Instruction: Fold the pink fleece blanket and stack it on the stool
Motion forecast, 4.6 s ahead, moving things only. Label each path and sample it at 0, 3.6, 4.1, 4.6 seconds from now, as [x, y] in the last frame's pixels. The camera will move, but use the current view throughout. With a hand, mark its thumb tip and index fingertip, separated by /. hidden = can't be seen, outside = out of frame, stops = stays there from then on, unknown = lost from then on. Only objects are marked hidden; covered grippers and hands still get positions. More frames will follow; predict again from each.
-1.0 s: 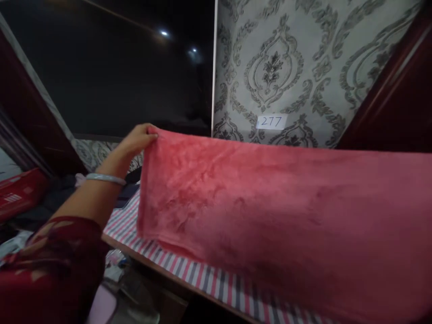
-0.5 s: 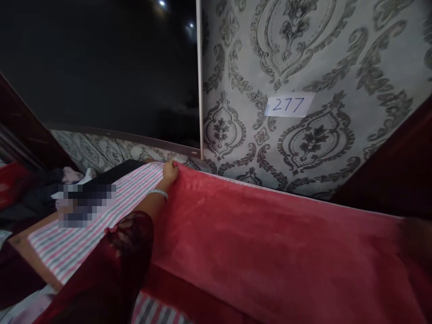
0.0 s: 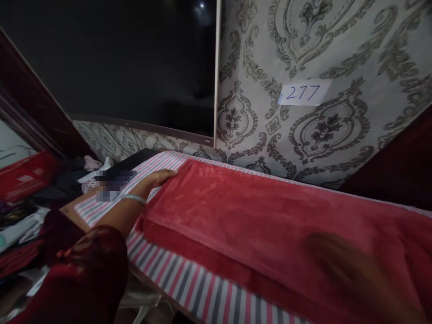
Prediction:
pink fleece blanket: [283, 243] [326, 239] [292, 244] [338, 190]
right hand: [316, 266]/[298, 252] outside outside outside

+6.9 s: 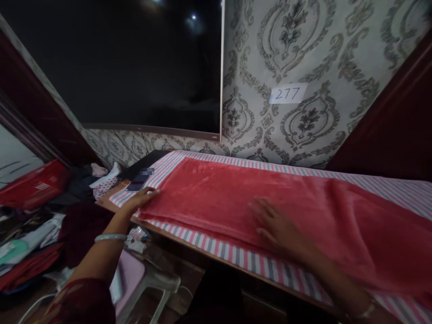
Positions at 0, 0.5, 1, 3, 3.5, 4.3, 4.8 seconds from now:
pink fleece blanket: [283, 202] [276, 205] [274, 210] [288, 207] [285, 208] [264, 194] [289, 195]
right hand: [257, 231]/[249, 210] [248, 242]/[239, 219] [278, 178]/[276, 169] [300, 244]/[283, 235] [262, 233]/[253, 228] [305, 237]/[292, 227] outside

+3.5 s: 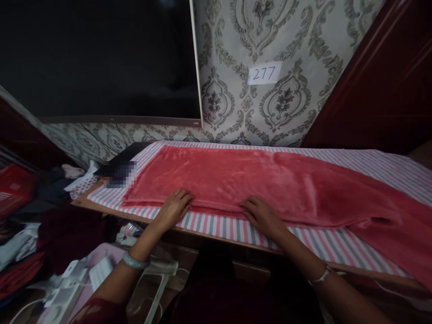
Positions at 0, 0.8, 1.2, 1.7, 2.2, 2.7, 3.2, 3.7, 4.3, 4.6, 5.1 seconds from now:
pink fleece blanket: [263, 184] [244, 175] [267, 173] [272, 177] [276, 174] [272, 171] [278, 174] [232, 181] [230, 184] [229, 184] [225, 186]
left hand: [189, 204]/[196, 200] [230, 177]/[232, 165] [255, 179]/[256, 169] [255, 179]/[254, 168] [253, 179]/[252, 168] [253, 178]/[252, 168] [256, 172]/[255, 168] [235, 163]/[241, 164] [231, 184]/[243, 173] [233, 178]/[241, 177] [219, 155]/[217, 157]
right hand: [244, 210]/[237, 206] [279, 207]/[269, 200] outside [358, 225]/[363, 214] [422, 227]/[415, 214] outside outside [281, 195]/[272, 180] [309, 215]/[308, 203] [289, 240]/[289, 224] [265, 238]/[257, 223]

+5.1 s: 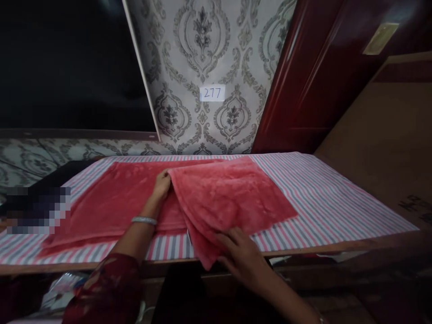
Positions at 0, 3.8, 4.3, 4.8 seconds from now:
pink fleece blanket: [186, 202] [235, 182] [239, 182] [240, 186]
left hand: [178, 171]/[177, 173] [235, 212]/[247, 209] [228, 212]/[239, 213] [258, 209]/[264, 210]
right hand: [226, 250]/[217, 236] [413, 177]/[414, 179] unknown

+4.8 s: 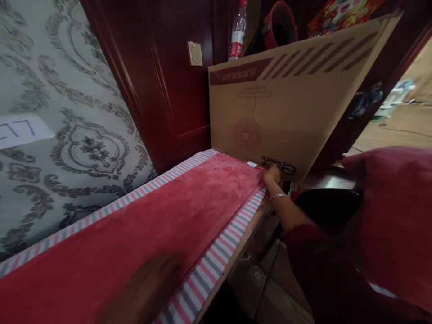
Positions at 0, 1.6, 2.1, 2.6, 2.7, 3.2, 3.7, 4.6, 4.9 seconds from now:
pink fleece blanket: [162, 229] [179, 215] [182, 213] [182, 210] [182, 202] [184, 202] [180, 207] stops
left hand: [171, 274]/[181, 264] [202, 216]/[206, 212] unknown
right hand: [265, 169]/[267, 166] [219, 157]/[222, 157] [220, 150]/[219, 150] [216, 158]/[216, 152] [215, 163]/[215, 156] [228, 168]/[228, 162] [254, 167]/[256, 169] [255, 186]/[246, 182] [255, 184]/[248, 183]

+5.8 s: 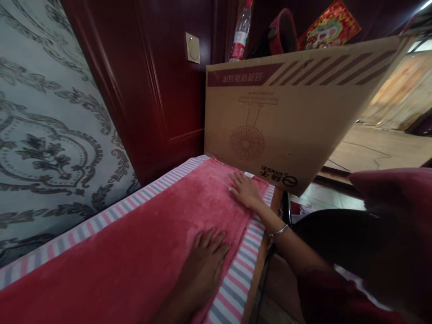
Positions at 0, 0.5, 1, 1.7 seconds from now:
pink fleece blanket: [162, 238] [161, 240] [143, 261] [170, 229]
left hand: [218, 263]/[233, 247] [219, 260]/[232, 249] [187, 239]/[182, 218] [181, 241]/[175, 221]
right hand: [230, 190]/[230, 178] [218, 201]/[217, 188] [218, 200]/[216, 187] [225, 180]/[226, 173]

